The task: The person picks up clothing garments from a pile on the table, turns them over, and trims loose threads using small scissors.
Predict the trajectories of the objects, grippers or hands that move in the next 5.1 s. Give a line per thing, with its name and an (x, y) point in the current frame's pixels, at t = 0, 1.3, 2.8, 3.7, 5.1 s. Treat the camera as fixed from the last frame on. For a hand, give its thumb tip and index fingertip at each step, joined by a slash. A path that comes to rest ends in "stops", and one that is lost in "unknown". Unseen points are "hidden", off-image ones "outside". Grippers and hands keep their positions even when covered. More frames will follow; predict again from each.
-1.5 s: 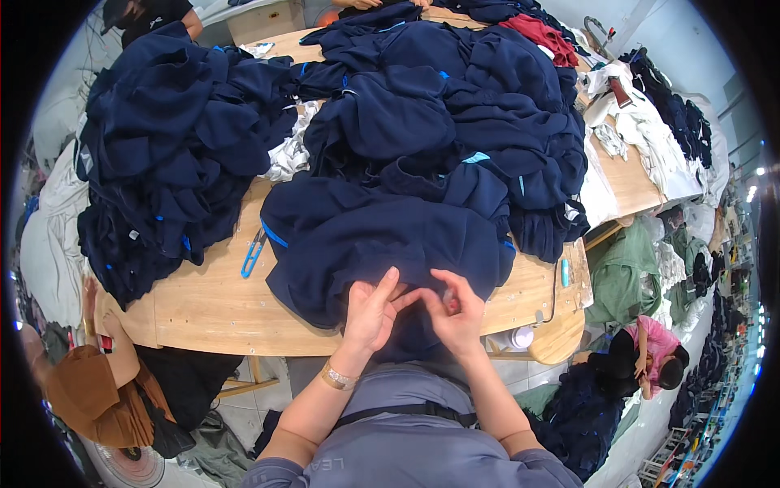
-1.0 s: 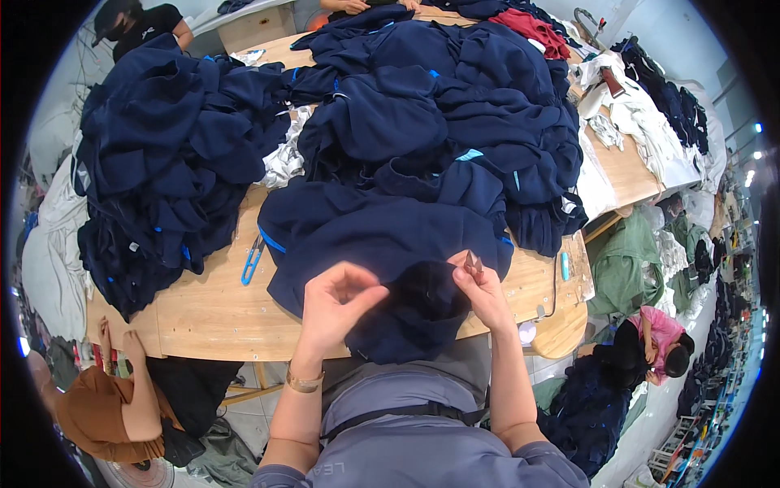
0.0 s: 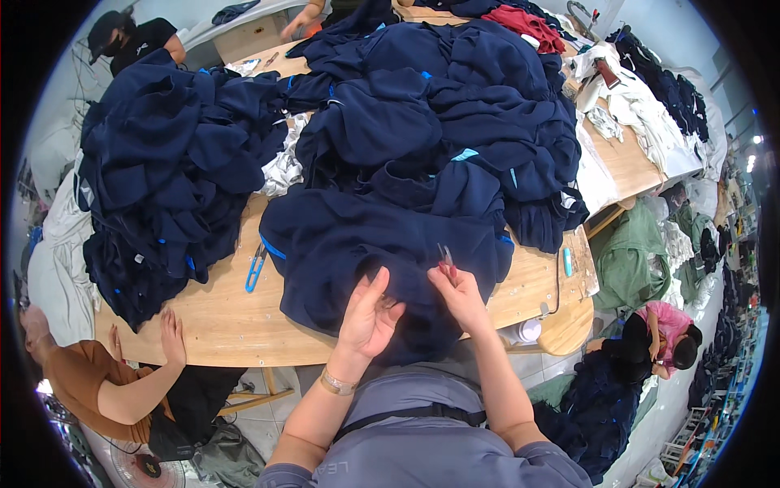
red-handled thread snips: (447, 264) (489, 263) (434, 288) (433, 287) (427, 286)
left hand: (378, 270)/(387, 270) (355, 264)/(375, 268) (379, 269)/(391, 271) (380, 268)/(394, 273) (371, 269)/(387, 267)
right hand: (429, 273)/(427, 279) (467, 276)/(462, 273) (424, 301)/(445, 287) (425, 299)/(447, 289) (417, 299)/(439, 288)

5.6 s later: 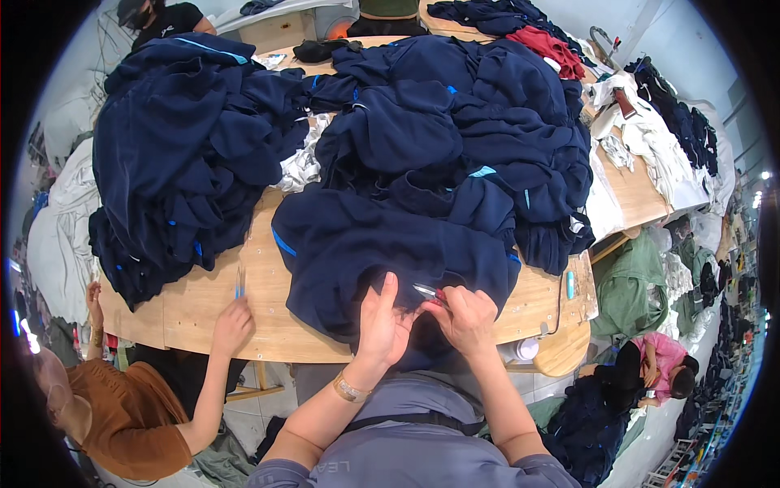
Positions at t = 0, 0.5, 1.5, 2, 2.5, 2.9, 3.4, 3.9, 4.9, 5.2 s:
red-handled thread snips: (435, 294) (455, 280) (438, 287) (444, 342) (445, 292) (439, 294) (449, 290) (410, 337) (438, 295) (444, 290)
left hand: (386, 275)/(402, 277) (387, 273)/(400, 273) (385, 274)/(401, 272) (382, 267)/(391, 265) (391, 272)/(402, 270) stops
right hand: (424, 306)/(445, 297) (434, 293)/(451, 290) (419, 297)/(424, 300) (422, 360)/(434, 349) (432, 298)/(450, 299) (426, 302)/(455, 307) (432, 299)/(456, 300) (393, 345)/(403, 336) (423, 308)/(447, 298) (425, 303)/(446, 298)

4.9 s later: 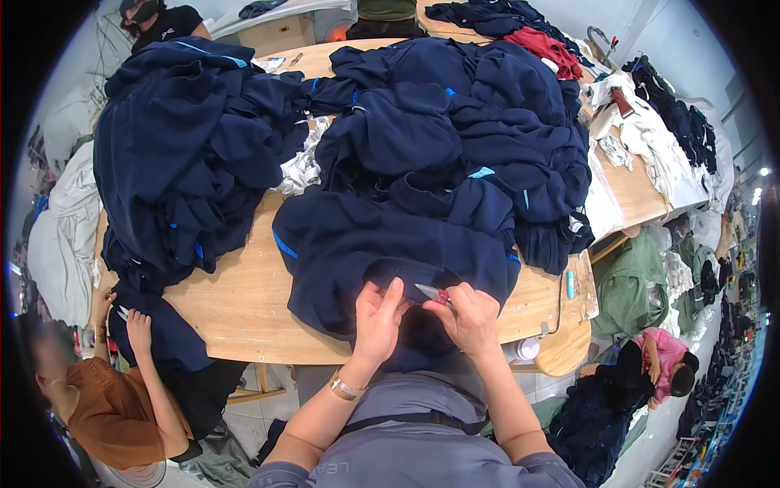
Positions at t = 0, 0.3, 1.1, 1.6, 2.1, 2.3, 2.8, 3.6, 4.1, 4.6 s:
red-handled thread snips: (439, 295) (444, 290) (437, 301) (430, 300) (430, 300) (429, 299) (420, 301) (459, 270) (439, 288) (434, 289)
left hand: (397, 283)/(402, 277) (395, 280)/(400, 275) (380, 273)/(390, 266) (382, 276)/(393, 270) (383, 277)/(394, 272) (388, 278)/(396, 277) (389, 282)/(396, 276) (401, 286)/(405, 273) (390, 281)/(398, 268) (398, 287)/(402, 270)
right hand: (424, 308)/(448, 298) (426, 303)/(446, 298) (425, 311)/(443, 307) (417, 311)/(445, 312) (419, 312)/(446, 312) (418, 311)/(444, 310) (408, 303)/(423, 292) (446, 275)/(444, 274) (432, 299)/(449, 296) (426, 304)/(450, 300)

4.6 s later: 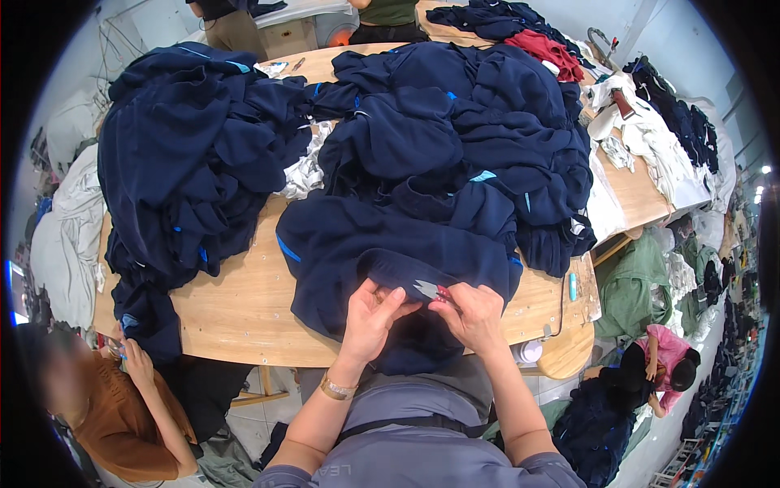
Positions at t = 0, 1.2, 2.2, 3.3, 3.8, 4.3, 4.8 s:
navy shirt with blue trim: (396, 265) (396, 263) (372, 262) (395, 265) (397, 272) (399, 274) (409, 272)
red-handled thread snips: (436, 292) (440, 287) (458, 270) (439, 269) (478, 266) (469, 297) (498, 255)
left hand: (400, 290)/(404, 274) (395, 288)/(399, 272) (409, 285)/(413, 277) (403, 289)/(402, 284) (360, 269)/(357, 245) (380, 289)/(384, 278) (426, 302)/(438, 248)
right hand: (428, 307)/(452, 303) (430, 301)/(450, 298) (426, 285)/(444, 265) (419, 277)/(421, 267) (456, 265)/(460, 267) (456, 308)/(464, 305) (468, 273)/(485, 275)

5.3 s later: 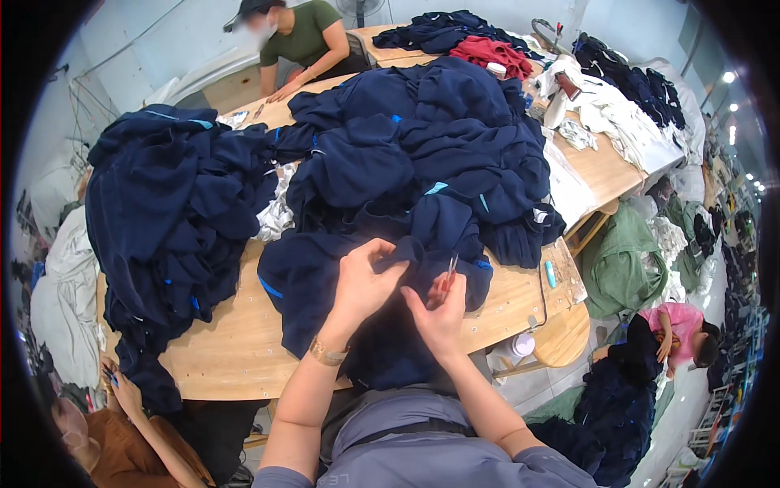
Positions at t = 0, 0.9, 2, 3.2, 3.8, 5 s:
red-handled thread snips: (448, 277) (440, 298) (466, 289) (431, 298) (469, 273) (436, 294)
left hand: (400, 264)/(393, 255) (403, 299)/(412, 307) (369, 288)/(399, 278) (382, 288)/(398, 292) (369, 282)/(387, 282) (408, 299)/(398, 275)
right hand: (407, 286)/(436, 284) (422, 308)/(439, 298) (431, 295)/(436, 273) (413, 304)/(439, 307) (441, 282)/(451, 286) (426, 303)/(448, 312)

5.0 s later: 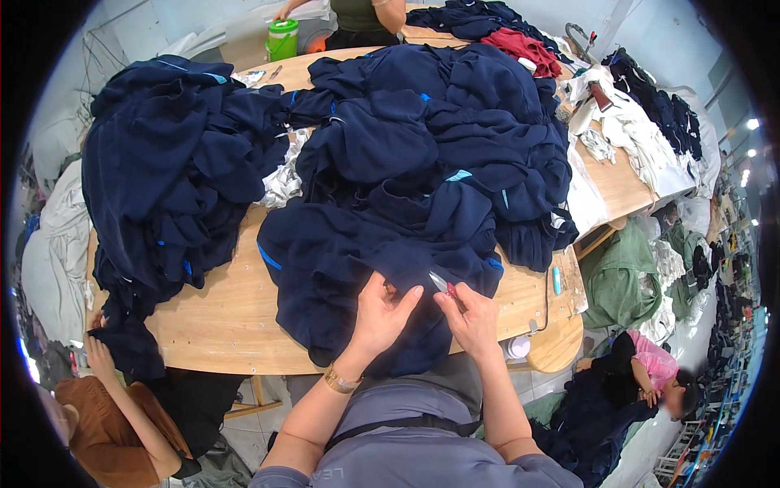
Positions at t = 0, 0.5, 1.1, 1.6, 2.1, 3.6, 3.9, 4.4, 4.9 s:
red-handled thread snips: (446, 288) (447, 285) (486, 273) (487, 281) (459, 316) (482, 275) (484, 279) (464, 306) (456, 310)
left hand: (418, 289)/(410, 263) (440, 336)/(433, 323) (412, 320)/(433, 329) (377, 303)/(388, 289) (386, 301)/(389, 294) (427, 303)/(425, 286) (440, 300)/(438, 290) (440, 285)/(434, 283) (442, 280)/(433, 275)
right hand: (435, 295)/(456, 307) (418, 308)/(450, 294) (448, 300)/(468, 291) (474, 279)/(464, 268) (427, 309)/(447, 298) (452, 277)/(463, 281) (452, 289)/(463, 290) (466, 312)/(472, 324) (450, 318)/(469, 328)

